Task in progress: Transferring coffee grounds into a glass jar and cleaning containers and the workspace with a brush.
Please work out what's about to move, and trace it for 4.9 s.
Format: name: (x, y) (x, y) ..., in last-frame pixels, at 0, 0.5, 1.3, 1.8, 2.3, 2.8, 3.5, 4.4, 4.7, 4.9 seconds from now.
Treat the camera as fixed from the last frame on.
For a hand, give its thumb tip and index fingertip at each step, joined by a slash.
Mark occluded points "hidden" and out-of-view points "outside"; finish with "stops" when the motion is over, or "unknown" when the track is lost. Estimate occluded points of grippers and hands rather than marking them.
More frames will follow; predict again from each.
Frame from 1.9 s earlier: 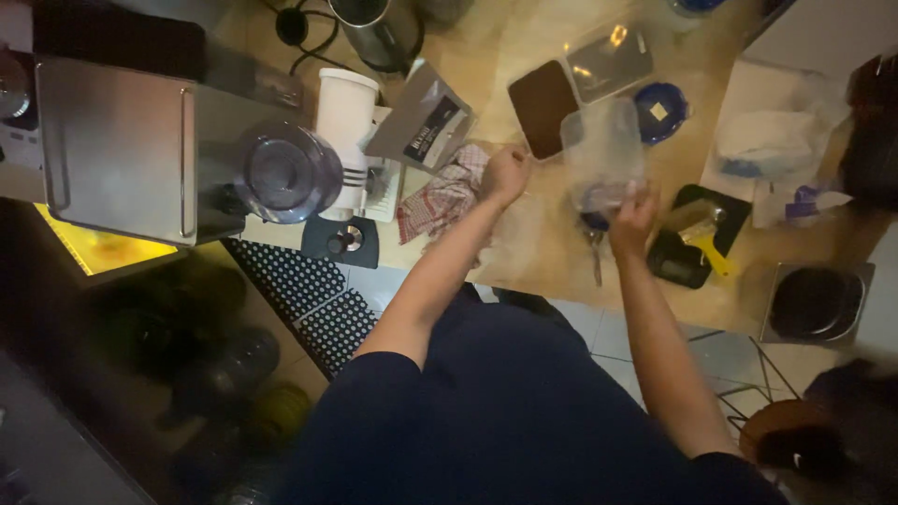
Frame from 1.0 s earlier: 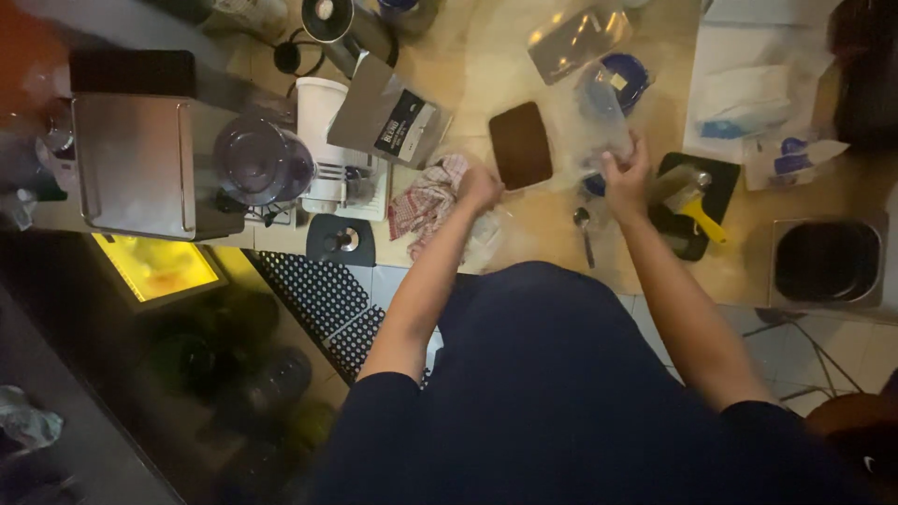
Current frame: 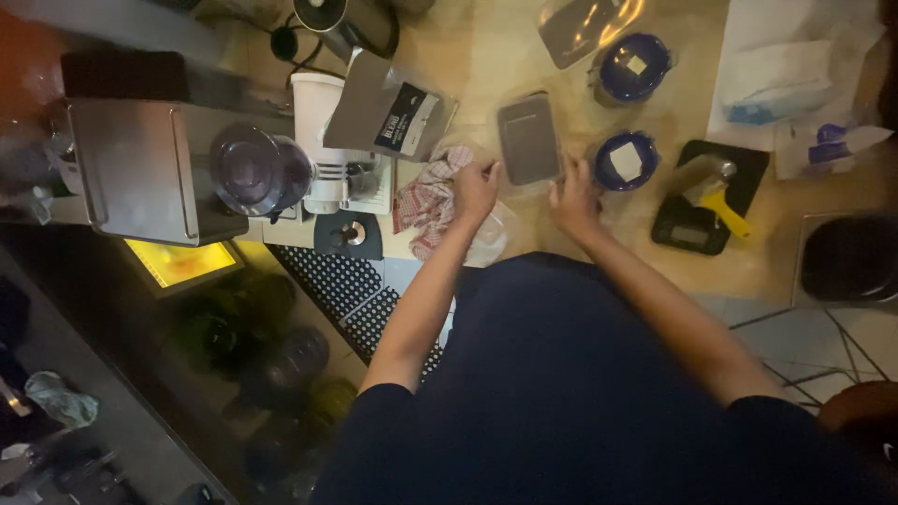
empty clear plastic tub: (487, 238) (487, 238) (487, 238) (487, 238) (487, 238) (487, 238) (487, 238) (495, 231) (502, 241) (511, 240)
clear plastic lid: hidden hidden hidden hidden hidden hidden hidden (495, 229) (502, 237) (511, 236)
red and white checkered cloth: (428, 202) (428, 202) (428, 202) (428, 202) (428, 202) (428, 202) (428, 202) (439, 198) (451, 199) (453, 203)
left hand: (496, 166)/(494, 165) (497, 164)/(499, 170) (504, 166)/(498, 168) (509, 165)/(519, 114) (522, 204)/(521, 114) (521, 196)/(523, 121) (528, 155)/(529, 113) (469, 233)/(424, 218) (460, 230)/(437, 223) (446, 234)/(446, 232)
right hand: (551, 181)/(565, 152) (565, 191)/(563, 146) (562, 175)/(556, 140) (561, 180)/(560, 136) (525, 158)/(538, 119) (526, 164)/(539, 119) (529, 150)/(530, 113) (507, 234)/(507, 202) (513, 230)/(515, 206) (535, 233)/(537, 214)

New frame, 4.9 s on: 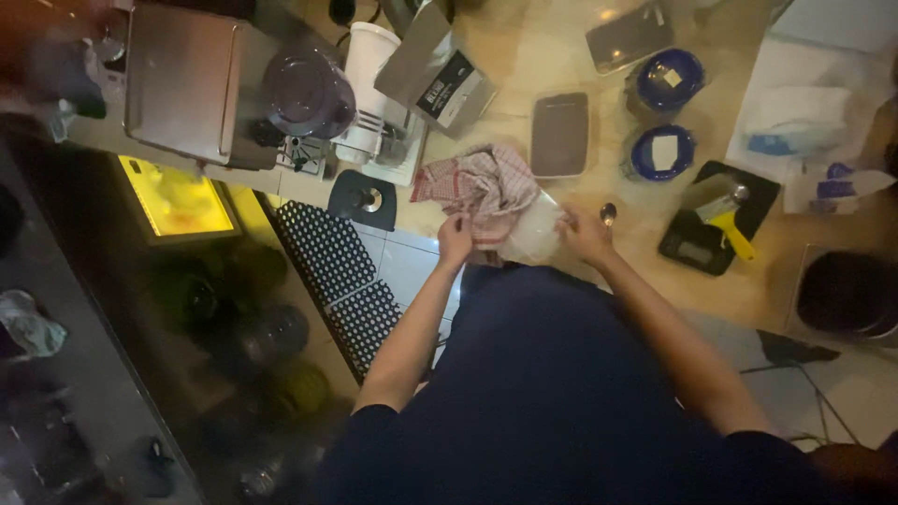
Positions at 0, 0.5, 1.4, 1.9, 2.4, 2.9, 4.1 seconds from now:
empty clear plastic tub: (535, 229) (545, 237) (573, 209) (600, 172) (567, 193) (560, 166) (554, 154)
clear plastic lid: (535, 227) (545, 235) (572, 207) (601, 168) (567, 189) (561, 161) (554, 146)
red and white checkered cloth: (480, 189) (487, 198) (483, 193) (472, 153) stops
left hand: (469, 217)/(469, 217) (490, 238)/(491, 242) (471, 211)/(480, 208) (488, 193)/(483, 194) (543, 211)/(522, 179) (542, 175)/(535, 173) (530, 161)/(514, 156)
right hand: (559, 225)/(563, 208) (560, 231)/(563, 224) (591, 213)/(611, 184) (602, 179)/(612, 162) (593, 205)/(612, 166) (587, 159)/(592, 139) (578, 159)/(589, 152)

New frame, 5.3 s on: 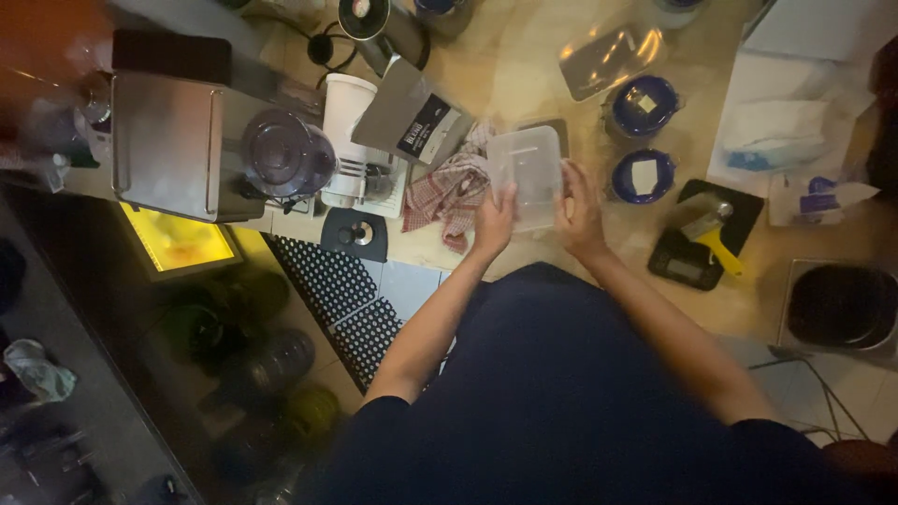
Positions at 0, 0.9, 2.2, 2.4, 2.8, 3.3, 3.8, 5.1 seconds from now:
empty clear plastic tub: (526, 180) (542, 199) (524, 190) (510, 198) (527, 201) (502, 211) (512, 238) (499, 236)
clear plastic lid: (526, 177) (543, 194) (545, 179) (579, 145) (533, 191) (539, 199) (512, 234) (499, 233)
left hand: (512, 187)/(505, 196) (519, 196)/(521, 206) (496, 178)/(496, 175) (485, 181)/(482, 170) (494, 201)/(493, 179) (472, 203)/(474, 178) (507, 238)/(476, 200) (494, 245)/(460, 210)
right hand: (558, 190)/(561, 159) (571, 157)/(559, 145) (568, 169)/(573, 166) (601, 159)/(602, 156) (553, 203)/(554, 212) (545, 207)/(552, 200) (547, 232)/(553, 207) (534, 262)/(530, 245)

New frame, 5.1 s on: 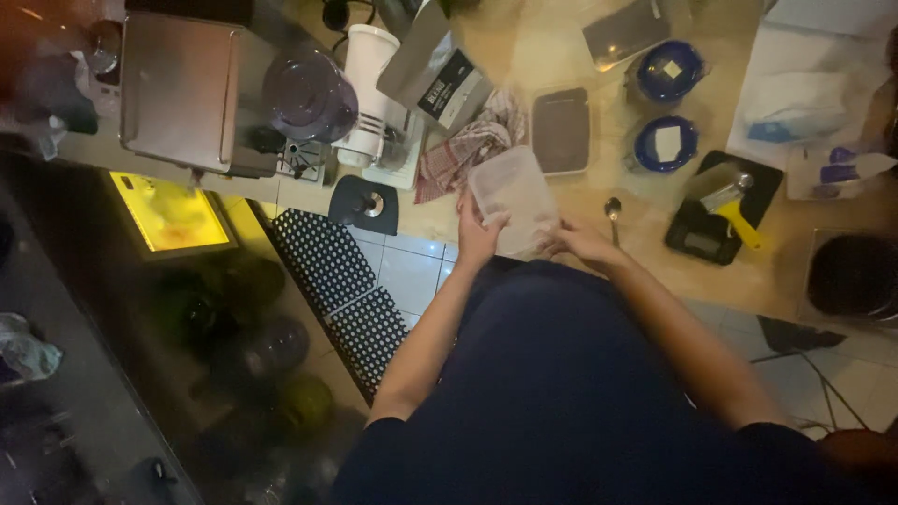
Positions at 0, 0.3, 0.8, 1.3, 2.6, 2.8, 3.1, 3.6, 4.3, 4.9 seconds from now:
plastic tub of coffee grounds: (560, 132) (560, 132) (560, 132) (556, 131) (749, 91) (740, 78) (722, 56) stops
clear plastic lid: (560, 130) (560, 130) (560, 130) (556, 129) (749, 88) (740, 75) (722, 55) stops
empty clear plastic tub: (515, 201) (517, 197) (616, 41) outside stops
clear plastic lid: (515, 198) (517, 195) (616, 38) outside stops
silver coffee pouch with black label: (432, 70) (432, 70) (432, 70) (432, 70) (432, 70) (432, 70) (428, 71) (455, 53) (455, 9) (508, 24)
yellow-handled brush: (731, 210) (731, 210) (731, 210) (731, 210) (731, 210) (731, 210) (724, 211) (713, 212) (585, 154) (530, 124)
left hand: (507, 216)/(473, 180) (499, 210)/(471, 180) (495, 210)/(485, 187) (486, 191)/(472, 163) (479, 189)/(471, 167) (473, 164)/(463, 154) (437, 119)/(398, 107) (448, 83)/(437, 85) (448, 56)/(443, 49) (481, 45)/(478, 81)
right hand: (549, 230)/(543, 216) (553, 224)/(550, 214) (595, 85)/(595, 85) (568, 129)/(589, 119) (772, 100)/(791, 90) (751, 103)/(768, 92) (735, 129)/(757, 99) (718, 234)/(739, 216) (587, 179)/(593, 150) (543, 157)/(530, 124)

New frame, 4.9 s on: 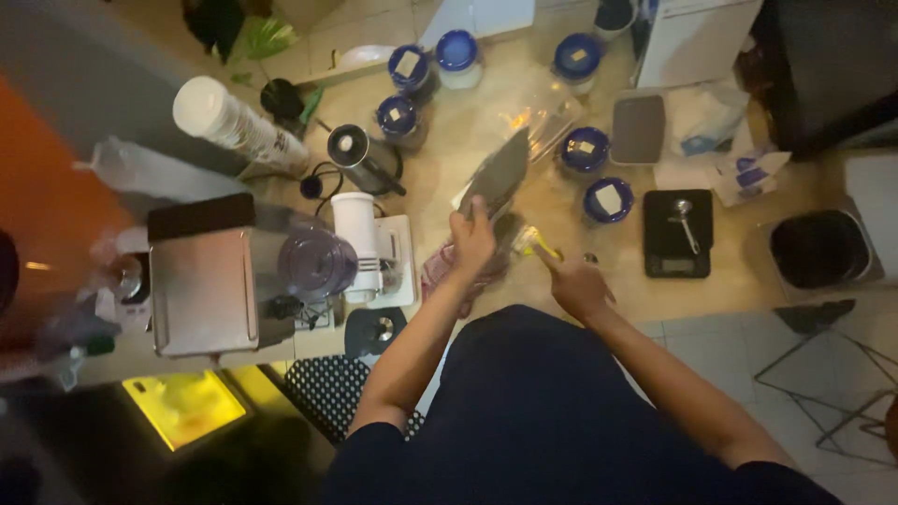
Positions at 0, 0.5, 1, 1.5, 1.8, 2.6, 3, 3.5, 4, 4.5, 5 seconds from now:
red and white checkered cloth: (452, 268) (452, 268) (452, 268) (452, 268) (496, 250) (466, 267) (471, 258) stops
silver coffee pouch with black label: (494, 180) (494, 161) (487, 159) (445, 178) (443, 168) stops
yellow-handled brush: (532, 241) (554, 235) (535, 232) (563, 274) (566, 266) stops
wooden cabinet door: hidden hidden hidden hidden hidden (678, 356) (654, 340) (699, 346) (753, 374) (783, 388) (775, 368)
wooden cabinet door: hidden hidden hidden hidden hidden hidden hidden hidden hidden (609, 344) (636, 368)
left hand: (480, 202)/(485, 226) (474, 168)/(485, 204) (464, 167)/(481, 176) (433, 184)/(438, 180) (499, 261)/(473, 245) (475, 291)/(454, 271) (502, 384)/(500, 349) (514, 405)/(507, 385) (605, 384)/(596, 368) (671, 341)/(641, 332) (673, 397)/(643, 402)
right hand: (555, 266)/(535, 244) (570, 259)/(555, 232) (552, 245)/(537, 226) (589, 302)/(578, 282) (664, 289)/(674, 280) (679, 350)/(676, 352) (651, 349)/(646, 343) (679, 393)/(688, 395) (824, 491)/(825, 483) (872, 479)/(872, 473) (893, 317)/(886, 325)

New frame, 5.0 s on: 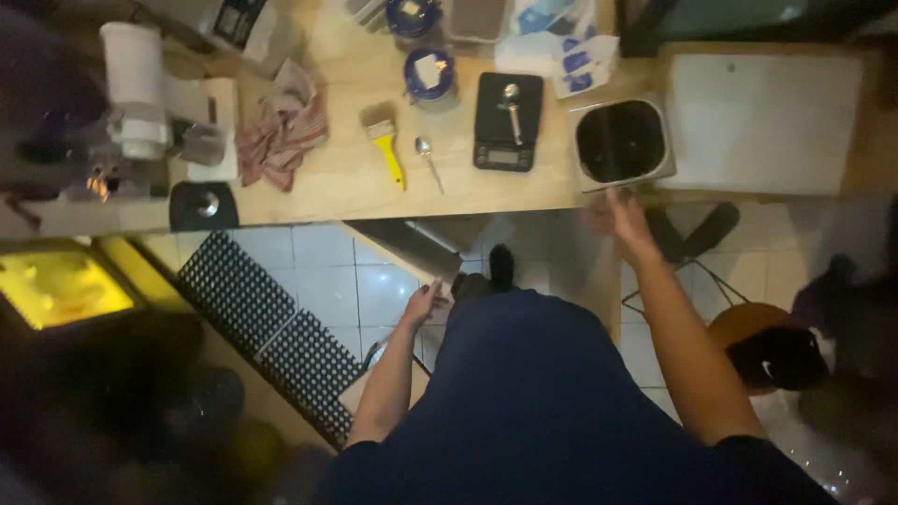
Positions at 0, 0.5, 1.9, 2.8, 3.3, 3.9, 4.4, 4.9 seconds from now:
yellow-handled brush: (384, 142) (384, 142) (384, 142) (422, 234) (414, 187) (397, 244) (395, 243) (392, 202)
small metal spoon: (428, 161) (428, 161) (428, 161) (428, 161) (404, 138) (390, 141) stops
square steel knock box: (620, 142) (607, 151) (371, 272) (379, 262) (381, 257) (368, 260) (355, 255) (363, 254)
wooden cabinet door: (404, 248) (372, 276) (256, 246) stops
left hand: (447, 279)/(435, 287) (386, 336)/(372, 330) (369, 302)/(368, 295) (363, 281)/(367, 278) (368, 276)/(366, 273) (359, 276)/(360, 275) (347, 273)/(353, 267) (347, 274)/(351, 268)
right hand: (590, 183)/(609, 199) (596, 191)/(596, 192) (355, 199)/(361, 169) (406, 241)/(400, 226) (393, 198)/(398, 192) (378, 240)/(387, 240) (378, 230)/(385, 231) (371, 213)/(363, 201)

